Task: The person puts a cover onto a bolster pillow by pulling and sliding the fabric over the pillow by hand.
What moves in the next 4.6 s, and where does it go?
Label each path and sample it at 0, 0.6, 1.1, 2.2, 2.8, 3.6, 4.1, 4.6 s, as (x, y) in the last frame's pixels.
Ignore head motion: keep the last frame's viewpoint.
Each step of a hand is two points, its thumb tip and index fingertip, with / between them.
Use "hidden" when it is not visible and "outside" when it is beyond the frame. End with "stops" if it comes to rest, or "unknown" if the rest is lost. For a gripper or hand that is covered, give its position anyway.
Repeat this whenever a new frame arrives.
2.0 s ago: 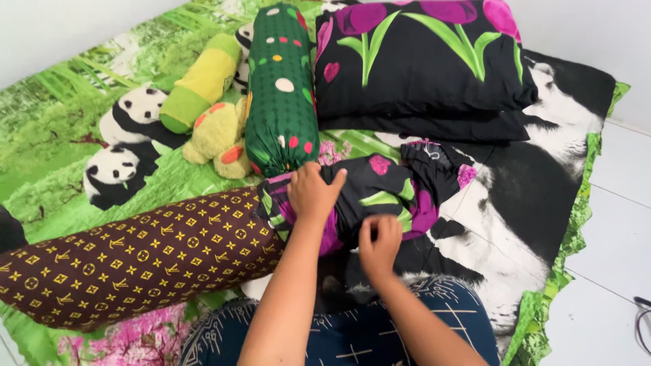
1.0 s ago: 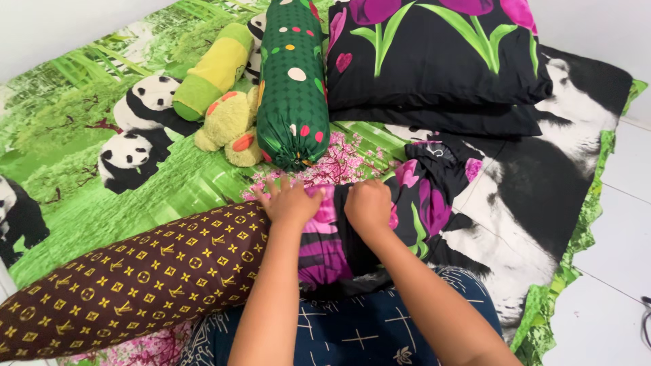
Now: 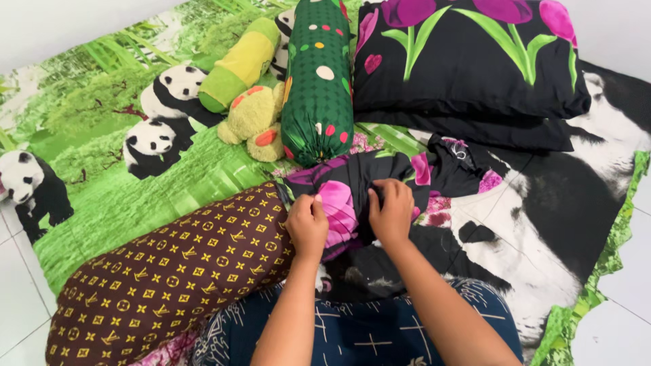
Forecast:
brown monogram bolster pillow: (198, 261) (191, 264) (188, 264) (196, 264) (196, 262) (197, 260) (204, 253) (214, 250)
black tulip-print bolster cover: (376, 191) (382, 189) (385, 191) (386, 187) (383, 185) (391, 206) (389, 203) (388, 226)
left hand: (318, 195)/(314, 204) (315, 206)/(303, 191) (319, 218)/(312, 200) (326, 217)/(309, 183) (331, 207)/(310, 198) (317, 180)/(304, 186) (351, 195)/(339, 196) (344, 207)/(338, 217)
right hand: (371, 191)/(377, 184) (354, 193)/(364, 179) (348, 178)/(355, 175) (356, 207)/(360, 209) (344, 214)/(345, 213) (319, 210)/(323, 210) (369, 214)/(368, 219) (392, 181)/(399, 181)

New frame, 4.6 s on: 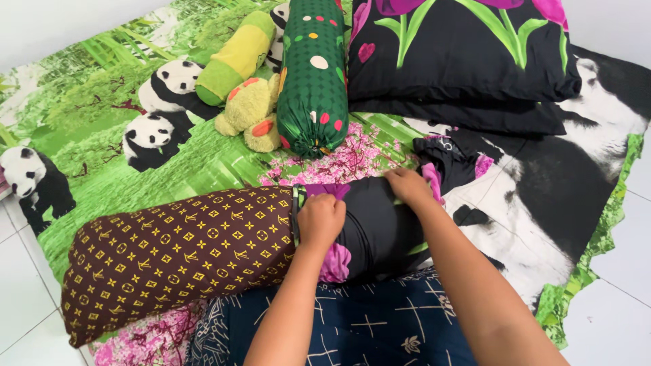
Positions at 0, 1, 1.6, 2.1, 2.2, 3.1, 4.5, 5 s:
brown monogram bolster pillow: (209, 246) (211, 244) (215, 241) (192, 230) (179, 224) (182, 256) (192, 221) (184, 222)
black tulip-print bolster cover: (381, 219) (406, 231) (404, 227) (381, 182) (371, 165) (383, 201) (383, 176) (374, 178)
left hand: (337, 200)/(331, 210) (339, 208)/(334, 208) (342, 216)/(340, 215) (352, 195)/(338, 199) (353, 199)/(337, 204) (295, 196)/(293, 196) (319, 197)/(315, 173) (317, 186)/(312, 164)
right hand: (385, 173)/(392, 173) (489, 187)/(492, 178) (379, 187)/(393, 186) (377, 136)/(383, 142) (380, 135)/(384, 141) (370, 188)/(386, 188) (351, 180)/(353, 179) (384, 192)/(386, 193)

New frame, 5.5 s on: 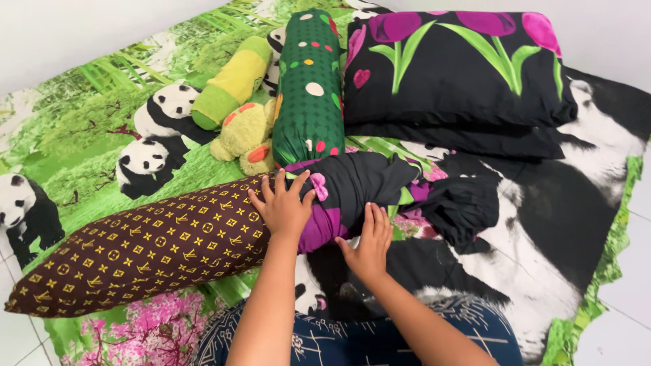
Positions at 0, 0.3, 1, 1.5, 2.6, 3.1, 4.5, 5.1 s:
brown monogram bolster pillow: (173, 241) (175, 243) (238, 27) (330, 27) (319, 42) (320, 35) (404, 109) (402, 98)
black tulip-print bolster cover: (371, 191) (368, 186) outside (498, 16) (479, 24) (478, 21) outside outside
left hand: (311, 194)/(305, 173) (290, 180)/(282, 192) outside (423, 11)/outside (419, 26)/(400, 14) (408, 25)/(396, 16) (422, 47)/(405, 70) (431, 17)/(433, 6)
right hand: (343, 232)/(369, 207) (342, 204)/(370, 192) (446, 7)/(477, 28) (447, 30)/outside (433, 48)/(470, 22) (431, 31)/(466, 5) (458, 19)/(460, 19) (427, 35)/(431, 33)

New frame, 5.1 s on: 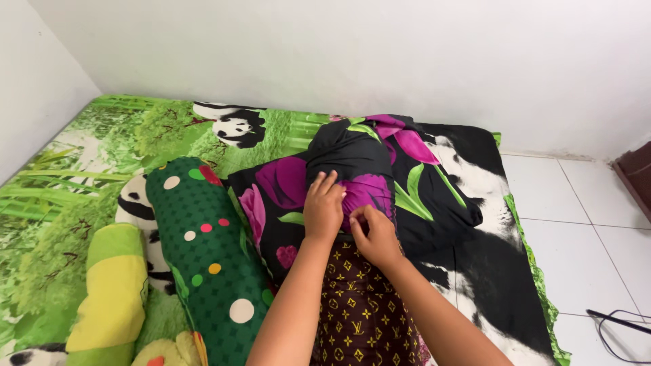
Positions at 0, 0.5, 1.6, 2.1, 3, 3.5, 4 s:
brown monogram bolster pillow: (364, 305) (367, 299) (373, 313) (374, 300) (324, 303) (324, 316) (329, 326)
black tulip-print bolster cover: (353, 168) (348, 176) (357, 184) (353, 170) (278, 184) (271, 210) (276, 208)
left hand: (344, 190)/(341, 179) (357, 208)/(351, 216) (365, 216)/(356, 225) (355, 211)/(346, 209) (268, 190)/(266, 187) (275, 218)/(272, 220) (287, 221)/(284, 228)
right hand: (353, 220)/(356, 216) (362, 184)/(361, 179) (363, 167)/(389, 161) (365, 136)/(366, 119) (299, 196)/(298, 182) (294, 198)/(288, 189) (295, 200)/(304, 195)

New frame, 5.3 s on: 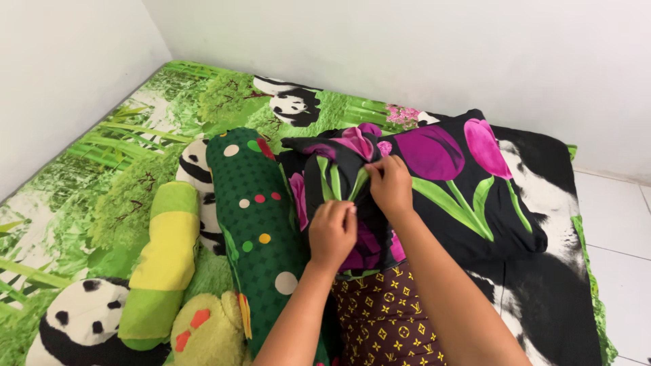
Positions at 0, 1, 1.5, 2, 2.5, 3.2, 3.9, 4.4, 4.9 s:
brown monogram bolster pillow: (384, 317) (428, 319) (421, 320) (427, 311) (427, 314) (431, 318) (434, 321) (431, 321) (423, 318)
black tulip-print bolster cover: (351, 193) (423, 193) (425, 205) (431, 184) (430, 199) (428, 197) (435, 194) (415, 191) (402, 174)
left hand: (352, 207)/(349, 205) (447, 225)/(450, 223) (375, 165)/(376, 154) (416, 133)/(412, 118) (404, 158)/(400, 167) (375, 195)/(370, 190) (398, 201)/(400, 198) (389, 224)/(382, 210) (396, 203)/(395, 199)
right hand: (369, 168)/(376, 170) (406, 173)/(415, 154) (419, 186)/(424, 176) (428, 180)/(428, 172) (438, 162)/(450, 148) (445, 190)/(457, 173) (433, 221)/(436, 214) (449, 217)/(453, 205) (423, 205)/(422, 193)

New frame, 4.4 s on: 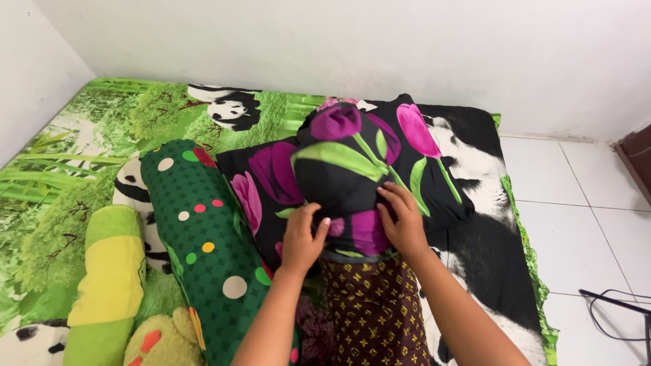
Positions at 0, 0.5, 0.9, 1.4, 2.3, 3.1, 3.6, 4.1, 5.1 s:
brown monogram bolster pillow: (374, 308) (367, 307) (372, 313) (372, 324) (363, 319) (314, 331) (314, 323) (326, 318) (253, 314)
black tulip-print bolster cover: (346, 183) (331, 168) (334, 173) (338, 177) (321, 187) (258, 187) (242, 207) (250, 199) (203, 176)
left hand: (326, 220)/(317, 207) (329, 198)/(328, 194) (339, 219)/(341, 215) (349, 225)/(347, 219) (325, 229)/(313, 223) (258, 202)/(247, 194) (271, 243)/(259, 245) (260, 247)/(243, 231) (220, 188)/(203, 167)
right hand: (382, 204)/(382, 191) (356, 195)/(354, 184) (364, 196)/(360, 182) (364, 225)/(364, 222) (376, 224)/(381, 205) (275, 262)/(274, 243) (278, 200)/(274, 194) (316, 219)/(317, 208) (210, 255)/(224, 225)

